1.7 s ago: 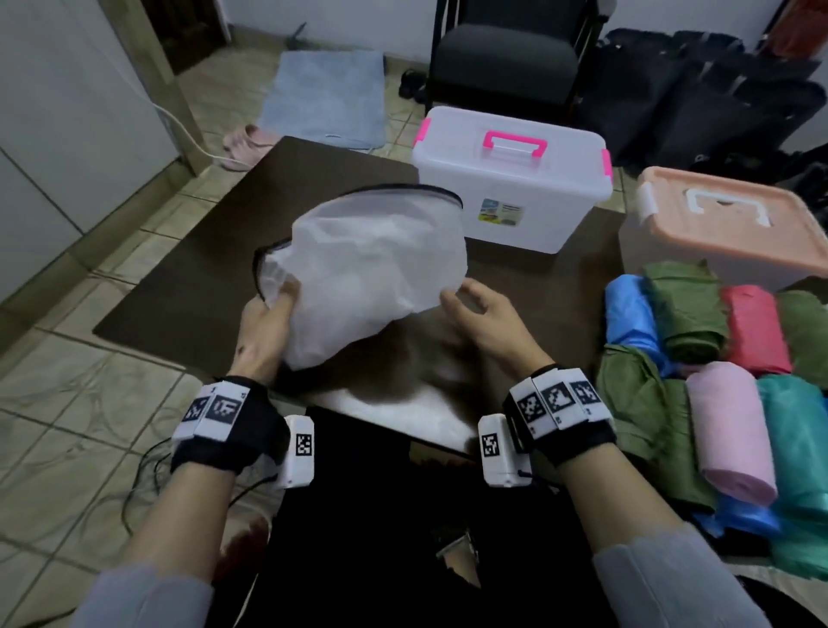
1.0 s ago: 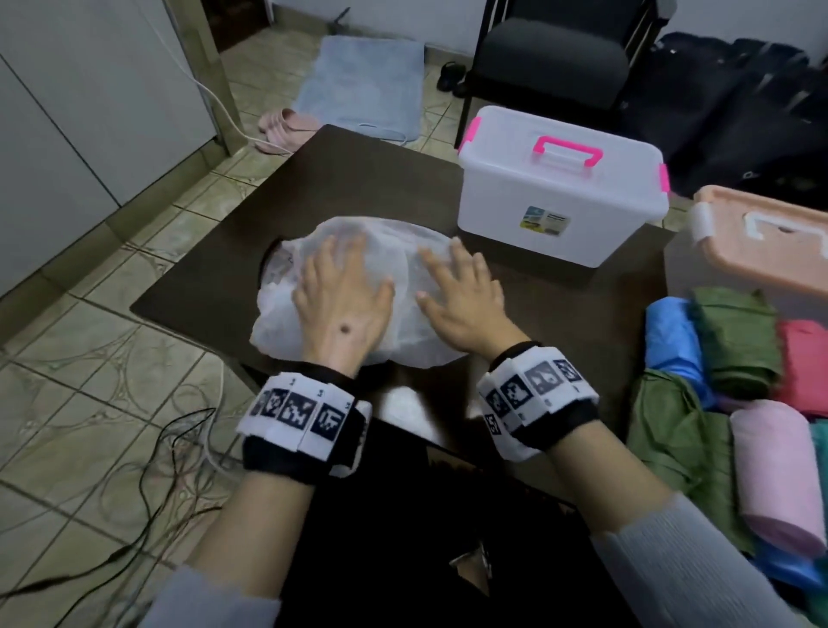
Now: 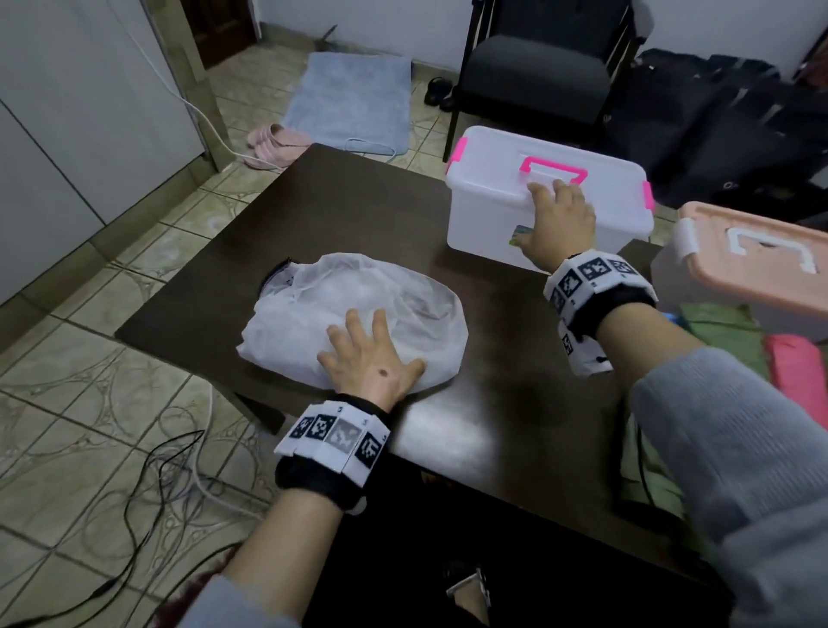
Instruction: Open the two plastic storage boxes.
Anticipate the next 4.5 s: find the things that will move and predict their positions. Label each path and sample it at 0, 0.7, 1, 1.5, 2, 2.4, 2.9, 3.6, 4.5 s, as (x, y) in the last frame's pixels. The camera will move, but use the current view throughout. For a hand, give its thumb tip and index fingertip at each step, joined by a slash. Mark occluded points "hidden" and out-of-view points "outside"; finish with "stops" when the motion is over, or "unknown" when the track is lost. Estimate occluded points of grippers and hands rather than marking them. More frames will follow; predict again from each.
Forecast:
white mesh bag: (356, 313) (341, 217) (341, 216) (325, 205) (325, 205) (325, 205) (325, 205) (344, 190) (386, 221)
large clear box with pink latches: (537, 223) (538, 241) (539, 264) (536, 274) (536, 285) (542, 295) (534, 287) (542, 274) (542, 274)
clear lid with pink handle: (551, 175) (552, 196) (552, 218) (548, 223) (548, 235) (557, 242) (552, 168) (516, 174) (484, 219)
left hand: (420, 351)/(376, 304) (392, 260)/(354, 220) (392, 256)/(354, 220) (450, 171)/(432, 186) (428, 196)/(418, 205) (421, 221)/(430, 212) (418, 229)/(432, 229) (396, 209)/(390, 186) (419, 145)/(408, 144)
right hand: (525, 230)/(535, 183) (542, 239)/(537, 200) (542, 264)/(532, 220) (674, 225)/(678, 220) (682, 271)/(680, 275) (541, 313)/(546, 275) (608, 149)/(598, 133) (540, 132)/(538, 128) (636, 133)/(624, 135)

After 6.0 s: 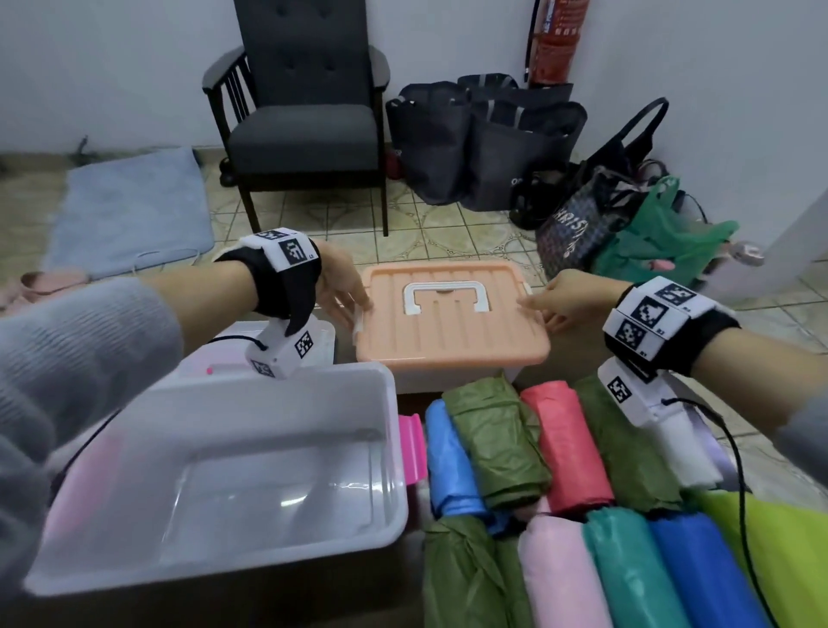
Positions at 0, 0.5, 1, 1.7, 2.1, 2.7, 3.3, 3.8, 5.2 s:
large clear box with pink latches: (233, 477) (233, 477) (233, 477) (233, 477) (233, 477) (233, 477) (233, 477) (233, 477) (66, 520)
peach lid with white handle: (449, 312) (449, 312) (449, 312) (430, 316) (419, 243) (587, 314) (565, 323) (572, 326) (572, 326)
left hand: (366, 310)/(363, 312) (349, 317)/(347, 318) (337, 313)/(345, 318) (347, 289)/(351, 313) (339, 293)/(348, 310) (327, 321)/(357, 293) (327, 319)/(353, 293) (280, 308)/(270, 301) outside
right hand: (516, 304)/(536, 320) (526, 301)/(527, 314) (531, 319)/(527, 322) (412, 383)/(408, 356) (447, 298)/(450, 275) (619, 328)/(631, 314) (585, 358)/(550, 355) (509, 359)/(507, 337) outside/(266, 614)

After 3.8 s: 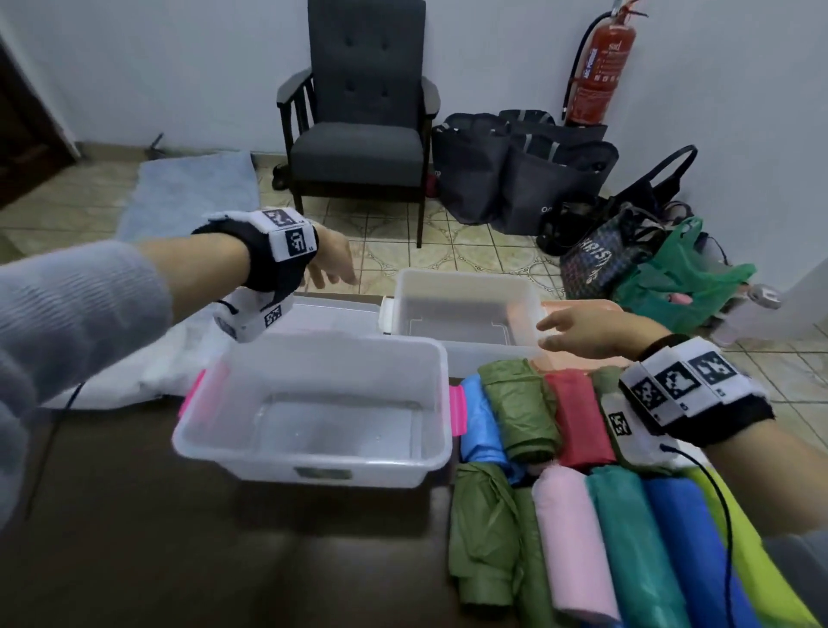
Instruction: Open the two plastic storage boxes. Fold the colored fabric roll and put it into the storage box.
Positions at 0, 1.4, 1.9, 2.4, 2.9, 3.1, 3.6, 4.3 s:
large clear box with pink latches: (321, 408) (222, 397) (47, 544) (60, 513) stops
olive green fabric roll: (485, 531) (485, 531) (485, 531) (485, 531) (416, 505) (378, 513) (374, 500) (363, 513)
left hand: (362, 280)/(350, 276) (67, 472)/(64, 468) outside (14, 602)/outside (330, 551)/(302, 501) (329, 552)/(302, 501) (320, 538)/(295, 492) (343, 473)/(335, 455)
right hand: (539, 339)/(538, 325) (311, 599)/(326, 519) (313, 578)/(327, 518) (373, 545)/(381, 501) (418, 554)/(420, 485) (393, 550)/(359, 483) (399, 446)/(413, 423) (363, 604)/(348, 540)

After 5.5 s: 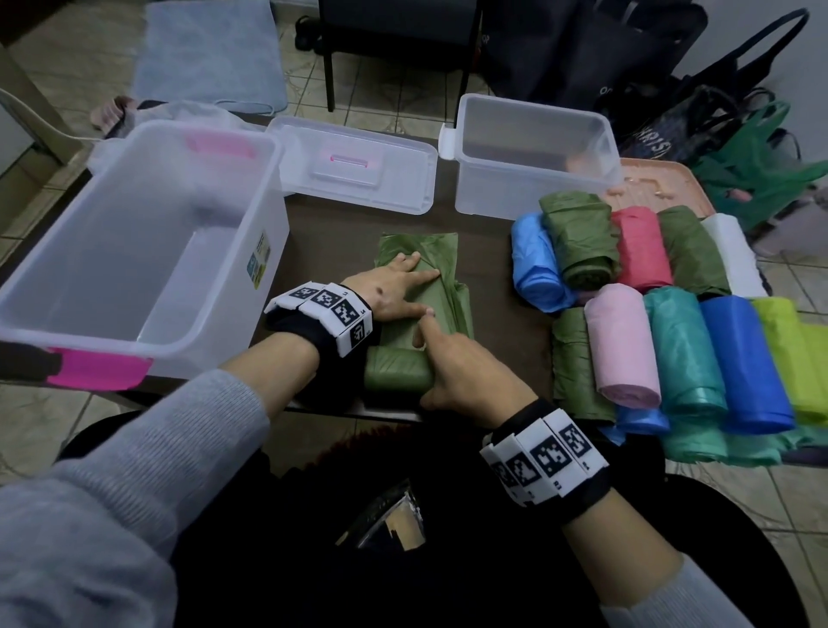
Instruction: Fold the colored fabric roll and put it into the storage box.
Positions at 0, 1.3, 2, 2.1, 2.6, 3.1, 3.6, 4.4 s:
olive green fabric roll: (414, 330) (418, 313) (417, 294) (419, 292) (422, 311) (423, 304) (415, 312) (396, 285)
left hand: (432, 310)/(436, 266) (410, 328)/(414, 304) (398, 320)/(412, 286) (401, 316)/(415, 290) (400, 343)/(415, 298) (402, 322)/(417, 276) (401, 331)/(419, 286) (350, 202)/(341, 160)
right hand: (420, 397)/(414, 335) (438, 356)/(433, 337) (425, 340)/(426, 287) (423, 339)/(424, 284) (419, 333)/(418, 315) (418, 338)/(427, 287) (401, 355)/(418, 271) (388, 298)/(411, 288)

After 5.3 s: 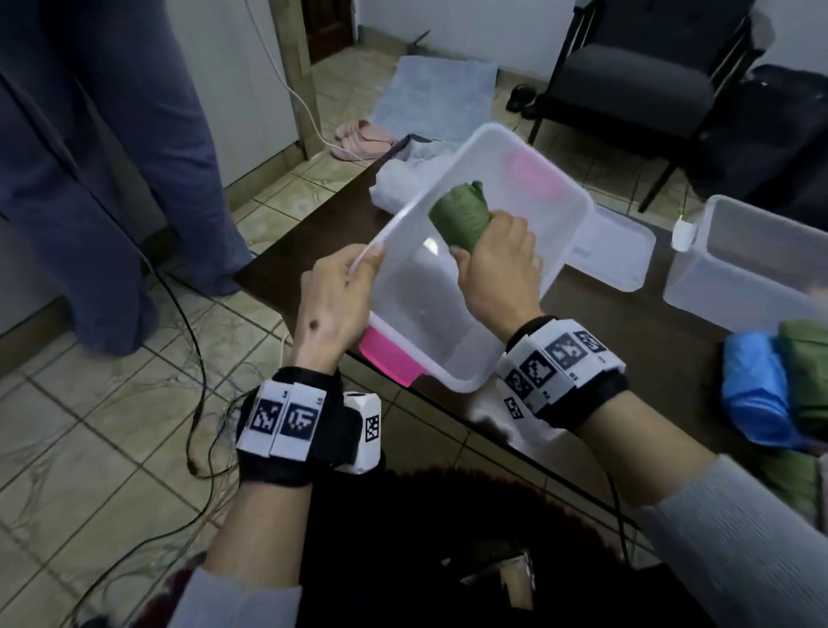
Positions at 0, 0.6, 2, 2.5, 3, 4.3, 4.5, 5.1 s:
large clear box with pink latches: (466, 259) (491, 252) (426, 271) (418, 264) stops
olive green fabric roll: (463, 220) (404, 308) (406, 329) stops
light pink fabric roll: outside outside outside outside outside (645, 410) (635, 411) (647, 396)
left hand: (374, 236)/(387, 250) (382, 249)/(388, 257) (348, 246)/(333, 236) (655, 388)/(634, 327) (644, 437)/(620, 385) (598, 424)/(596, 363) (585, 412)/(585, 328) (628, 321)/(607, 335)
right hand: (457, 240)/(491, 212) (394, 324)/(414, 304) (492, 262)/(480, 262) (728, 378)/(722, 358) outside (638, 388)/(636, 371) (620, 395)/(608, 374) (739, 373)/(735, 350)

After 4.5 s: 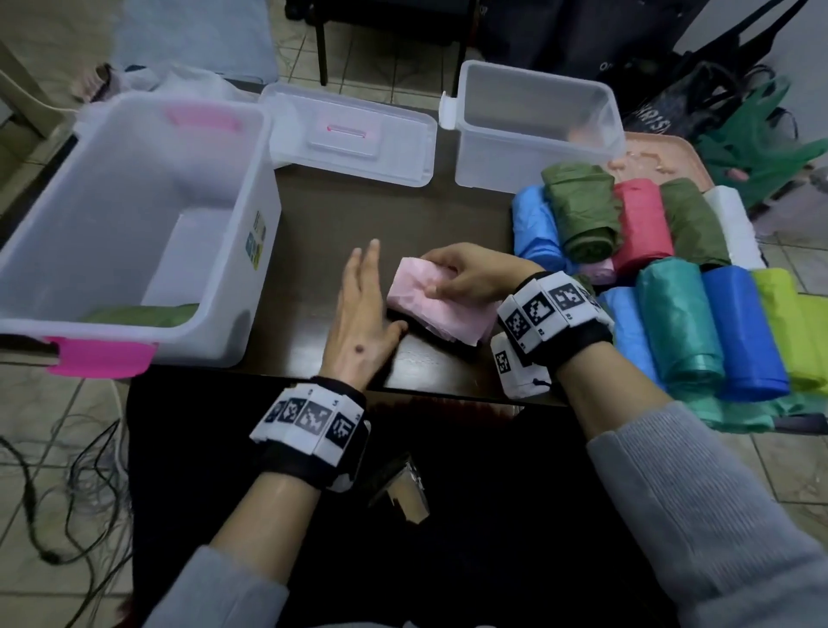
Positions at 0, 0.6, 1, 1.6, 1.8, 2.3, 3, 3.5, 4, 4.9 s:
light pink fabric roll: (440, 300) (442, 282) (433, 280) (430, 292) (433, 294) (439, 287) (435, 271) (433, 286) (423, 275) (422, 279)
left hand: (402, 320)/(372, 238) (405, 216)/(397, 237) (438, 265)/(445, 250) (438, 271)/(449, 242) (440, 271)/(450, 241) (435, 283)/(436, 272) (434, 260)/(434, 260) (416, 255)/(410, 273) (422, 244)/(416, 252) (422, 257)/(426, 256)
right hand: (423, 291)/(414, 275) (510, 231)/(502, 211) (430, 317)/(427, 269) (441, 318)/(423, 284) (435, 335)/(431, 290) (429, 322)/(440, 293) (435, 300)/(438, 263) (431, 284)/(441, 290) (427, 302)/(439, 261) (403, 295)/(437, 265)

